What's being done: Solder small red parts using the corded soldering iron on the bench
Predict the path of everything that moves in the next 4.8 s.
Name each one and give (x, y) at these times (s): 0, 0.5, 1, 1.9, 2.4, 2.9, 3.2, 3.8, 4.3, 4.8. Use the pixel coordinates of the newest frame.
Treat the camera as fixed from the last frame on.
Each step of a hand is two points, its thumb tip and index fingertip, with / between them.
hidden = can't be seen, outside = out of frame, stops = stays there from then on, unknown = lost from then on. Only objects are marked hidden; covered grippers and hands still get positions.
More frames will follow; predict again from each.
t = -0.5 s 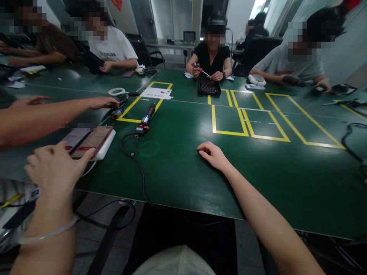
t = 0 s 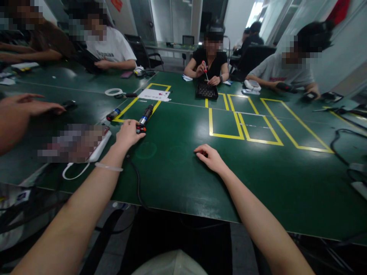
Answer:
black corded tool with blue and white label: (146, 117) (147, 115) (151, 118) (155, 122) (155, 122) (155, 122) (155, 122) (155, 120) (158, 123) (184, 133)
small red part with metal tab: (143, 130) (145, 127) (151, 130) (199, 147) stops
left hand: (145, 134)/(139, 125) (147, 130)/(143, 126) (152, 133)/(149, 129) (198, 151)/(200, 147) (195, 152)/(196, 149) (196, 152)/(196, 151) (196, 153)/(196, 152) (154, 131)/(145, 124) (161, 139)/(153, 129) (184, 151)/(177, 142)

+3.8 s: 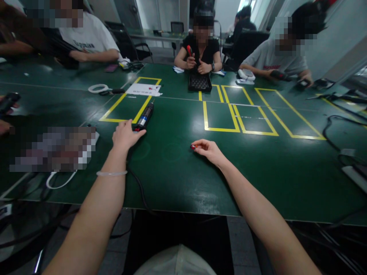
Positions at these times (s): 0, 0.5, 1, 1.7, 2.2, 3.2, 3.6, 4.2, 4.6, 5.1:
black corded tool with blue and white label: (145, 118) (149, 121) (177, 130) (185, 136) (185, 136) (183, 130) (158, 118) (137, 114) stops
small red part with metal tab: (193, 147) (193, 146) (192, 147) (187, 152) (185, 152) hidden hidden (138, 125) (154, 133) (180, 144)
left hand: (146, 130)/(135, 122) (153, 137)/(144, 128) (179, 149)/(171, 140) (186, 156)/(179, 145) (187, 155)/(179, 145) (180, 146)/(178, 132) (161, 132)/(154, 122) (141, 126)/(133, 118) (137, 122)/(133, 120) (182, 138)/(187, 135)
right hand: (195, 151)/(193, 146) (194, 150)/(193, 146) (193, 151)/(193, 147) (189, 154)/(189, 154) (190, 153)/(186, 153) (195, 149)/(191, 147) (195, 149)/(192, 147) (195, 150)/(192, 149) (194, 150)/(191, 149) (192, 150)/(190, 145)

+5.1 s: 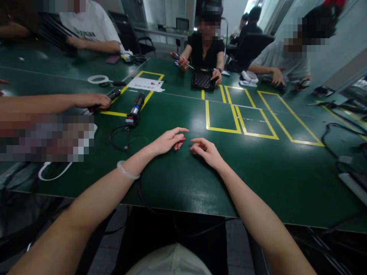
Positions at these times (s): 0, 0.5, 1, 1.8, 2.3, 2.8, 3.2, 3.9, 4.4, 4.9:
black corded tool with blue and white label: (136, 109) (136, 109) (136, 109) (136, 109) (136, 109) (154, 116) (168, 121) (191, 134) stops
small red part with metal tab: (181, 141) (187, 151) (189, 147) stops
left hand: (184, 136)/(189, 133) (190, 148)/(195, 141) (190, 146)/(187, 147) (189, 151)/(187, 146) (143, 121)/(129, 111) unknown
right hand: (194, 148)/(191, 143) (188, 155)/(189, 149) (191, 152)/(192, 148) stops

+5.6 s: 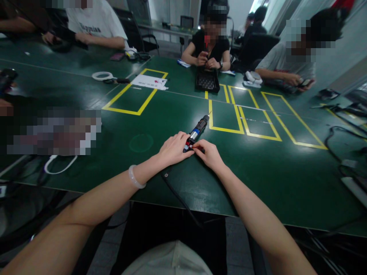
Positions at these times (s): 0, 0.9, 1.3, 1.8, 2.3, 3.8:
black corded tool with blue and white label: (197, 132) (178, 119) (153, 108) (149, 106) (148, 109) (148, 109)
small red part with metal tab: (192, 147) (175, 132) (151, 120) (149, 119) (170, 124) (193, 146)
left hand: (192, 151)/(190, 139) (175, 135)/(170, 118) (154, 123)/(145, 109) (151, 121)/(147, 117) (168, 125)/(170, 125) (194, 150)/(192, 145)

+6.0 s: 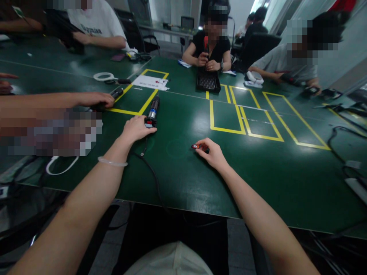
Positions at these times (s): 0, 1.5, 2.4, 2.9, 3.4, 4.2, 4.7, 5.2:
black corded tool with blue and white label: (153, 112) (193, 129) (196, 128) (189, 125) (156, 109) (151, 106) stops
small red part with metal tab: (194, 147) (190, 147) (191, 146) hidden hidden hidden (184, 143) (191, 148)
left hand: (158, 130)/(149, 121) (188, 151)/(184, 140) (190, 147)/(186, 136) (182, 141)/(178, 130) (152, 124)/(147, 116) (147, 117)/(144, 114) (187, 139)/(190, 137) (192, 142)/(192, 146)

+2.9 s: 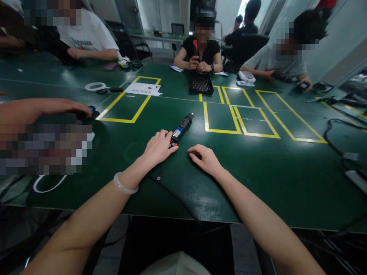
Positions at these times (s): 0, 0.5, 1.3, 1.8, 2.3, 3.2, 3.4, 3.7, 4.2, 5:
black corded tool with blue and white label: (181, 130) (147, 116) (141, 113) (139, 117) stops
small red part with metal tab: hidden hidden hidden (178, 149) (185, 153) (187, 151) stops
left hand: (176, 147)/(172, 135) (145, 131)/(140, 123) (139, 124)/(136, 122) (181, 144)/(184, 141) (186, 147)/(186, 151) (186, 155)/(185, 151) (187, 154)/(185, 150) (186, 153)/(186, 156) (186, 155)/(183, 158) (161, 131)/(159, 126)

